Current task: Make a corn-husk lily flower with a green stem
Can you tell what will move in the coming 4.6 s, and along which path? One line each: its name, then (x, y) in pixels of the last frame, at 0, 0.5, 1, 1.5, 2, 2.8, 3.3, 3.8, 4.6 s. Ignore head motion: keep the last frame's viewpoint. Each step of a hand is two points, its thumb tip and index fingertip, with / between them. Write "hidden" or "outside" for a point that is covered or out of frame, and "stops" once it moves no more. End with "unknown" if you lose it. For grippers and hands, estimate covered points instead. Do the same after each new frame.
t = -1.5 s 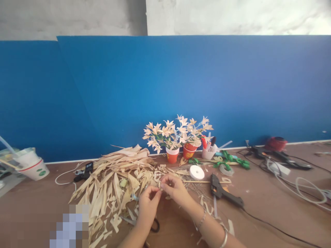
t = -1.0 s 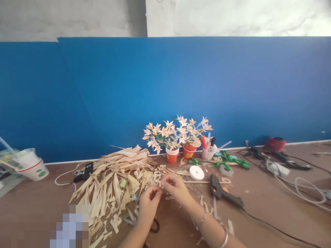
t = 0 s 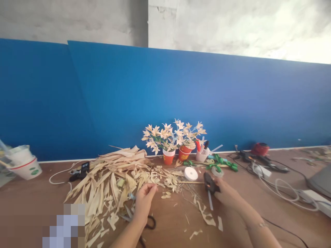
black hot glue gun: (211, 185) (171, 194) (170, 198) (170, 198) (170, 198) (171, 197) (171, 197) (188, 193) (211, 187)
right hand: (219, 191)/(213, 183) (173, 197)/(172, 199) (171, 201)/(169, 199) (172, 201)/(169, 198) (172, 201)/(170, 199) (173, 201)/(170, 198) (178, 197)/(177, 192) unknown

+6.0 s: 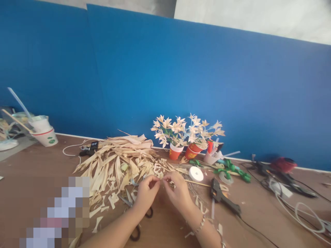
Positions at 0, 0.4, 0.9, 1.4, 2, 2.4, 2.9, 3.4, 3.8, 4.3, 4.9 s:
black hot glue gun: (219, 194) (219, 194) (219, 194) (219, 194) (219, 194) (219, 194) (219, 194) (219, 194) (218, 192) (217, 191) (177, 190)
right hand: (167, 180)/(164, 182) (167, 181)/(164, 182) (167, 181)/(164, 183) (167, 181)/(164, 183) (169, 178)/(166, 172) (166, 176)/(167, 182) (166, 177)/(168, 184) (166, 178)/(166, 183) (193, 173)/(191, 173) (227, 201)/(221, 192) (178, 191)/(179, 191)

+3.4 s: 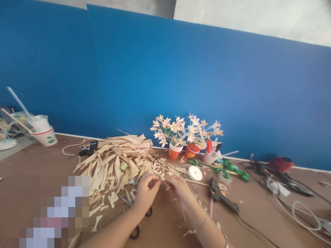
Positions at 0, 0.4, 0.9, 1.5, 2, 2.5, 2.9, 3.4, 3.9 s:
black hot glue gun: (217, 193) (216, 191) (215, 190) (175, 189) (171, 191) stops
right hand: (165, 178)/(165, 182) (192, 172)/(190, 172) (226, 200)/(219, 191) (176, 191)/(178, 190) (172, 194)/(174, 194) stops

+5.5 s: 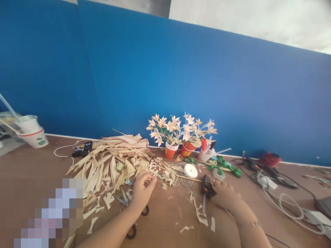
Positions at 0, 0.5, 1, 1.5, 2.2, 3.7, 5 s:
small corn-husk flower piece: (156, 177) (155, 177) (156, 178) (157, 178) (158, 179) (158, 178) (161, 181)

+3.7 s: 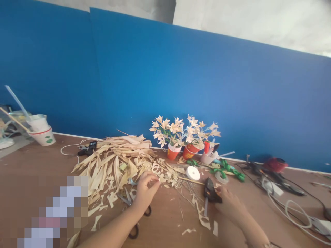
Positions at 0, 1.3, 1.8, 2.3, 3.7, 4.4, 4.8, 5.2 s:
right hand: (223, 203)/(218, 192) (165, 180)/(168, 185) (165, 180)/(169, 185) (164, 180)/(167, 187) (165, 183)/(166, 186) (163, 184)/(165, 188) (165, 185)/(166, 187) (166, 183)/(167, 186)

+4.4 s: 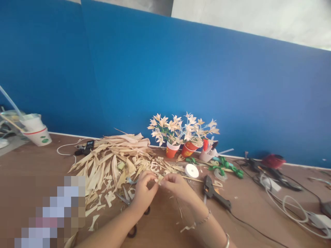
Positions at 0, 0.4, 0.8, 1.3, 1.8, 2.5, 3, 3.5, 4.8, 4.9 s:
small corn-husk flower piece: (159, 181) (160, 179) (161, 180) (161, 181) (160, 181) (163, 180) (157, 175) (162, 179) (156, 174) (155, 175)
right hand: (162, 183)/(163, 186) (164, 183)/(164, 185) (164, 181)/(165, 184) (163, 181)/(165, 184) (163, 182)/(165, 184) (165, 178)/(167, 182) (169, 172)/(171, 177) (164, 176)/(166, 181) (193, 176)/(191, 176) (210, 185)/(207, 181)

